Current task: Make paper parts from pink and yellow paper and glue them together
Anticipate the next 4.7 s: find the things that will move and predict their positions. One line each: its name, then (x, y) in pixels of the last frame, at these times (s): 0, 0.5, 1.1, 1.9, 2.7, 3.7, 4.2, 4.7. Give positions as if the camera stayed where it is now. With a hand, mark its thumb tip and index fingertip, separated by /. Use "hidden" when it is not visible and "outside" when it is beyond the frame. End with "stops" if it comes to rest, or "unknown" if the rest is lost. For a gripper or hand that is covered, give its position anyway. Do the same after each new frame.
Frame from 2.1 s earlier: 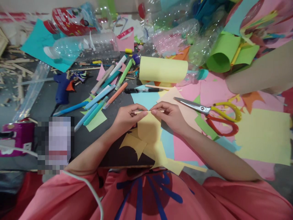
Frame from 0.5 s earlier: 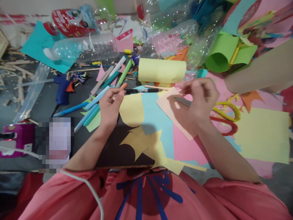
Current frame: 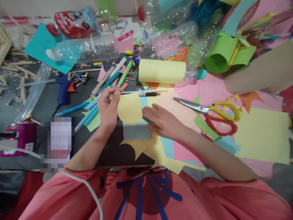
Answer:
small rounded yellow paper with stick: (130, 108) (129, 114) (134, 131) (133, 123) stops
long rounded yellow paper: hidden (155, 110) (155, 110) (154, 112) (135, 93) (152, 103) (164, 106) (181, 90)
thin rolled pink paper stick: (156, 91) (153, 91) (156, 94) (154, 95) (153, 94) (149, 88) (147, 85) (147, 85)
left hand: (119, 88)/(121, 95) (122, 94)/(125, 95) (143, 111)/(145, 104) (137, 110)/(144, 102) (136, 105)/(127, 101) (138, 103)/(130, 107) (147, 111)/(138, 113) (70, 76)/(49, 72)
right hand: (145, 125)/(138, 117) (164, 96)/(157, 89) (162, 98)/(158, 95) (164, 103)/(156, 100) (159, 106)/(152, 103) (167, 116)/(152, 102) (156, 109)/(158, 120) (172, 93)/(172, 96)

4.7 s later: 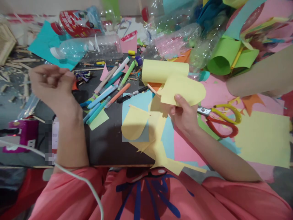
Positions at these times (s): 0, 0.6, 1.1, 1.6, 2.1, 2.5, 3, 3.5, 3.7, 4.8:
long rounded yellow paper: (183, 91) (185, 91) (175, 94) (172, 94) (173, 94) (173, 94) (172, 94) (171, 95) (171, 95) (169, 96)
dark blue hot glue gun: (76, 79) (68, 80) (75, 67) (118, 92) (119, 92) (120, 92) (120, 92) (118, 90) (116, 89) (113, 87)
left hand: (74, 75)/(53, 70) (85, 88)/(60, 83) (90, 86)/(71, 72) (120, 101)/(113, 87) (121, 100)/(116, 87) (122, 99)/(118, 85) (121, 99)/(119, 87) (117, 98)/(113, 90) (116, 99)/(111, 90) (116, 98)/(107, 83)
right hand: (174, 94)/(174, 97) (177, 95)/(175, 95) (166, 97)/(168, 100) (164, 97)/(167, 101) (164, 97)/(167, 101) (163, 97)/(166, 100) (164, 97)/(166, 100) (163, 97)/(167, 101) (162, 98)/(166, 101) (161, 100)/(164, 103)

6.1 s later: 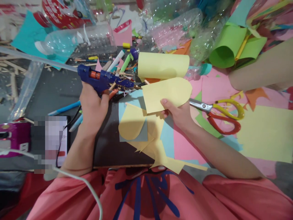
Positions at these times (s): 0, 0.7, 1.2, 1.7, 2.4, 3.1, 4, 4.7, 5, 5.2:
long rounded yellow paper: (167, 95) (166, 95) (167, 96) (177, 89) (192, 83) (174, 92) (168, 94) stops
thin rolled pink paper stick: (146, 82) (146, 82) (146, 82) (146, 82) (159, 85) (141, 96) (142, 97) stops
dark blue hot glue gun: (101, 80) (100, 79) (93, 76) (54, 78) (56, 84) stops
left hand: (105, 94)/(94, 78) (104, 93)/(96, 78) (101, 92)/(81, 71) (66, 92)/(40, 75) (150, 90)/(150, 95) (147, 99)/(141, 92) (146, 101)/(140, 91) (146, 102)/(140, 95) stops
right hand: (158, 100)/(161, 102) (158, 100)/(162, 102) (159, 100)/(161, 103) (167, 93)/(170, 95) (185, 84)/(183, 88) (165, 96)/(165, 102) (161, 98)/(162, 103) stops

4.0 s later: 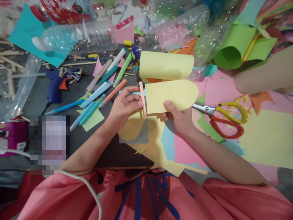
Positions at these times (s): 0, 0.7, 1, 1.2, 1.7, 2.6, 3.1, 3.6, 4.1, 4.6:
left hand: (148, 103)/(141, 92) (147, 104)/(140, 96) (147, 104)/(140, 96) (148, 104)/(140, 96) (148, 103)/(139, 98) (149, 102)/(140, 106) (158, 115)/(143, 116) (156, 111)/(142, 115) (157, 111)/(144, 116) (151, 106)/(143, 103)
right hand: (162, 100)/(164, 105) (160, 101)/(162, 105) (161, 101)/(162, 106) (161, 101)/(162, 105) (161, 101)/(162, 107) (161, 101)/(162, 108) (164, 99)/(164, 111) (163, 98)/(165, 111) (163, 99)/(164, 111) (160, 105)/(161, 114)

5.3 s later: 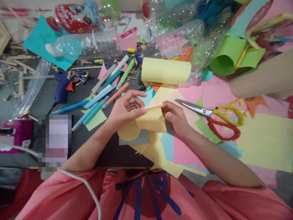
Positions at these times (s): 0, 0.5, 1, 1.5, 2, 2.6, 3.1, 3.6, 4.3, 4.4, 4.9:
long rounded yellow paper: (152, 120) (154, 121) (152, 124) (153, 125) (151, 126) (152, 127) (152, 128) (152, 128) (151, 126) (151, 125) (153, 128)
thin rolled pink paper stick: (153, 107) (153, 107) (153, 108) (153, 109) (153, 111) (154, 110) (152, 113) (152, 114) (152, 110) stops
left hand: (150, 112)/(144, 98) (155, 116)/(148, 104) (152, 110)/(145, 113) (150, 112)/(145, 111) (151, 113)/(145, 112) (149, 114)/(140, 109) (153, 118)/(148, 113) (153, 118)/(146, 114) (152, 115)/(144, 111) (151, 115)/(143, 110) (154, 114)/(138, 109)
right hand: (163, 114)/(156, 114) (155, 111)/(158, 112) (153, 114)/(158, 113) (155, 108)/(158, 111) (153, 113)/(155, 112) (155, 112)/(157, 112) (152, 116)/(155, 115) (153, 116)/(157, 115) (155, 112)/(158, 111) stops

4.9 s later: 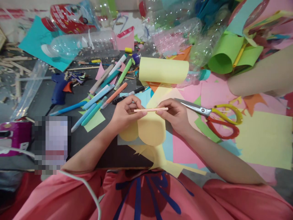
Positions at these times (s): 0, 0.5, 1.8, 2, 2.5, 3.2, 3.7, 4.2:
long rounded yellow paper: (152, 128) (152, 129) (150, 127) (150, 127) (149, 125) (150, 121) (157, 107) (148, 128)
thin rolled pink paper stick: (151, 109) (151, 110) (149, 111) (149, 111) (150, 109) (152, 106) (161, 91) (146, 112)
left hand: (152, 114)/(137, 109) (152, 115)/(134, 109) (149, 114)/(149, 113) (149, 115)/(148, 113) (149, 110)/(140, 107) (150, 108)/(145, 106) (134, 91)/(131, 96) (141, 103)/(133, 111)
right hand: (155, 110)/(157, 110) (155, 111)/(158, 110) (152, 113)/(154, 112) (152, 113)/(158, 113) (154, 110)/(163, 110) (155, 109)/(164, 107) (172, 93)/(174, 96) (153, 113)/(155, 108)

